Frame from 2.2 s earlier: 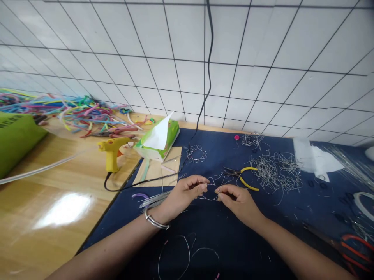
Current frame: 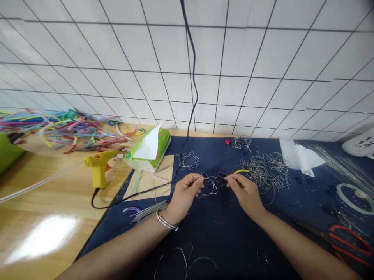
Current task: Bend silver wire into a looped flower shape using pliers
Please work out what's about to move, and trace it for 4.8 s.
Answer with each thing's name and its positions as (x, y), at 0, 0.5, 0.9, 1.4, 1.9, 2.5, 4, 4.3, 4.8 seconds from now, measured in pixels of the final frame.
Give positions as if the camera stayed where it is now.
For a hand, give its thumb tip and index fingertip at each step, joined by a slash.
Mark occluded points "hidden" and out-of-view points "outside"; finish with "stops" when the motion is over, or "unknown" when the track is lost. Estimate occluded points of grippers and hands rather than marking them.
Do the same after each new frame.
yellow-handled pliers: (233, 177) (229, 179) (226, 184) (225, 181) (227, 180) (225, 182) (228, 183) (227, 178) (235, 178)
right hand: (232, 180)/(227, 179) (233, 180)/(226, 177) (231, 188)/(219, 182) (230, 187)/(220, 182) (234, 185)/(222, 178) (225, 187)/(219, 185) (237, 185)/(227, 175) (231, 184)/(229, 176) (239, 173)/(226, 177)

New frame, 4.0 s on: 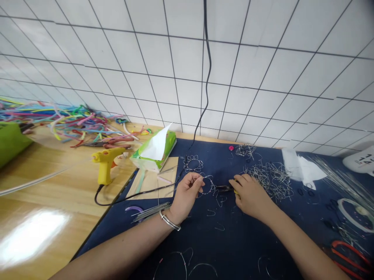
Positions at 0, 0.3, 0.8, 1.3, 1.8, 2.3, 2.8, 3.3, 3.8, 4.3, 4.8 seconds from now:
yellow-handled pliers: (230, 189) (230, 184) (238, 185) (238, 190) (247, 181) (246, 179) (241, 182) (239, 221) (239, 228) (231, 220) (230, 215)
right hand: (239, 193)/(230, 181) (234, 190)/(231, 183) (243, 180)/(229, 183) (238, 189)/(231, 187) (245, 181)/(239, 181) (249, 182)/(247, 184) (239, 187)/(239, 189) (242, 224)/(249, 227) (242, 234)/(247, 233) (229, 219)/(244, 230) (228, 215)/(241, 226)

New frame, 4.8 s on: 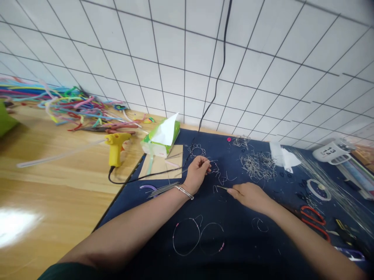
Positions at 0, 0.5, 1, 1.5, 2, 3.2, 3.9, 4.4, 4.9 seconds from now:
looped silver wire flower: (213, 166) (212, 163) (211, 164) (212, 163) (217, 168) (217, 168) (210, 174) (208, 177) (203, 181)
yellow-handled pliers: (230, 191) (231, 186) (228, 189) (226, 190) (226, 173) (231, 172) (226, 172) stops
left hand: (209, 162)/(209, 164) (206, 160)/(207, 162) (206, 160)/(207, 162) (206, 160)/(207, 162) (215, 165)/(214, 164) (213, 168)/(211, 163) (209, 175)/(208, 172) (201, 181)/(198, 172) (204, 173)/(204, 171)
right hand: (230, 189)/(239, 199) (232, 186)/(237, 190) (228, 190)/(233, 189) (228, 192)/(233, 191) (226, 174)/(230, 181) (232, 172)/(231, 181) (229, 172)/(228, 182) stops

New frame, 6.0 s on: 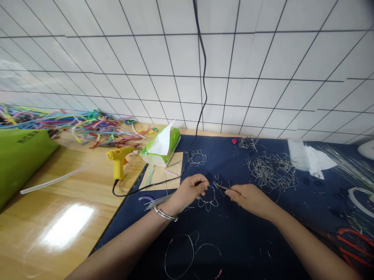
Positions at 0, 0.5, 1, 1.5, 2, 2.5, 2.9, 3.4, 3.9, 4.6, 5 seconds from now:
looped silver wire flower: (207, 198) (208, 199) (207, 201) (205, 200) (203, 193) (201, 201) (200, 202) (200, 197) (204, 192) (206, 190) (208, 189)
left hand: (209, 184)/(209, 186) (208, 183)/(209, 188) (213, 188)/(213, 190) (212, 185)/(211, 189) (207, 180)/(207, 183) (212, 192)/(210, 195) (210, 192)/(209, 195) (208, 184)/(209, 187) (204, 178)/(204, 181) (202, 182)/(207, 178) (205, 181)/(206, 179)
right hand: (229, 191)/(234, 203) (229, 190)/(236, 198) (228, 189)/(234, 188) (227, 191)/(232, 189) (229, 190)/(235, 190) (227, 194)/(233, 200) (226, 197)/(232, 202) (228, 191)/(236, 198) stops

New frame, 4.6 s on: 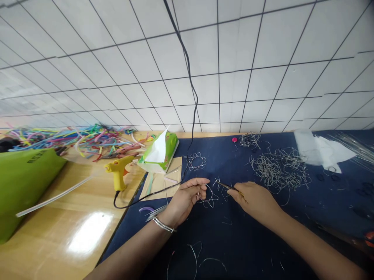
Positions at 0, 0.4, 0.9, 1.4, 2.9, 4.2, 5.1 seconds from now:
left hand: (202, 188)/(207, 182) (204, 186)/(206, 183) (204, 183)/(207, 185) (200, 181)/(202, 182) (207, 188)/(207, 182) (207, 187)/(205, 179) (209, 190)/(207, 182)

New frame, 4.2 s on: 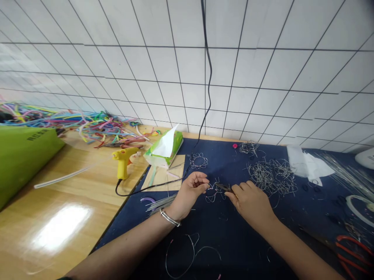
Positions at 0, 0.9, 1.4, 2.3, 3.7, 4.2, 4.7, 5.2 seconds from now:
left hand: (209, 185)/(207, 177) (210, 187)/(209, 180) (211, 188)/(210, 181) (213, 193)/(211, 182) (214, 192)/(214, 187) (212, 190)/(211, 186) (211, 186)/(209, 183) (208, 185)/(207, 182)

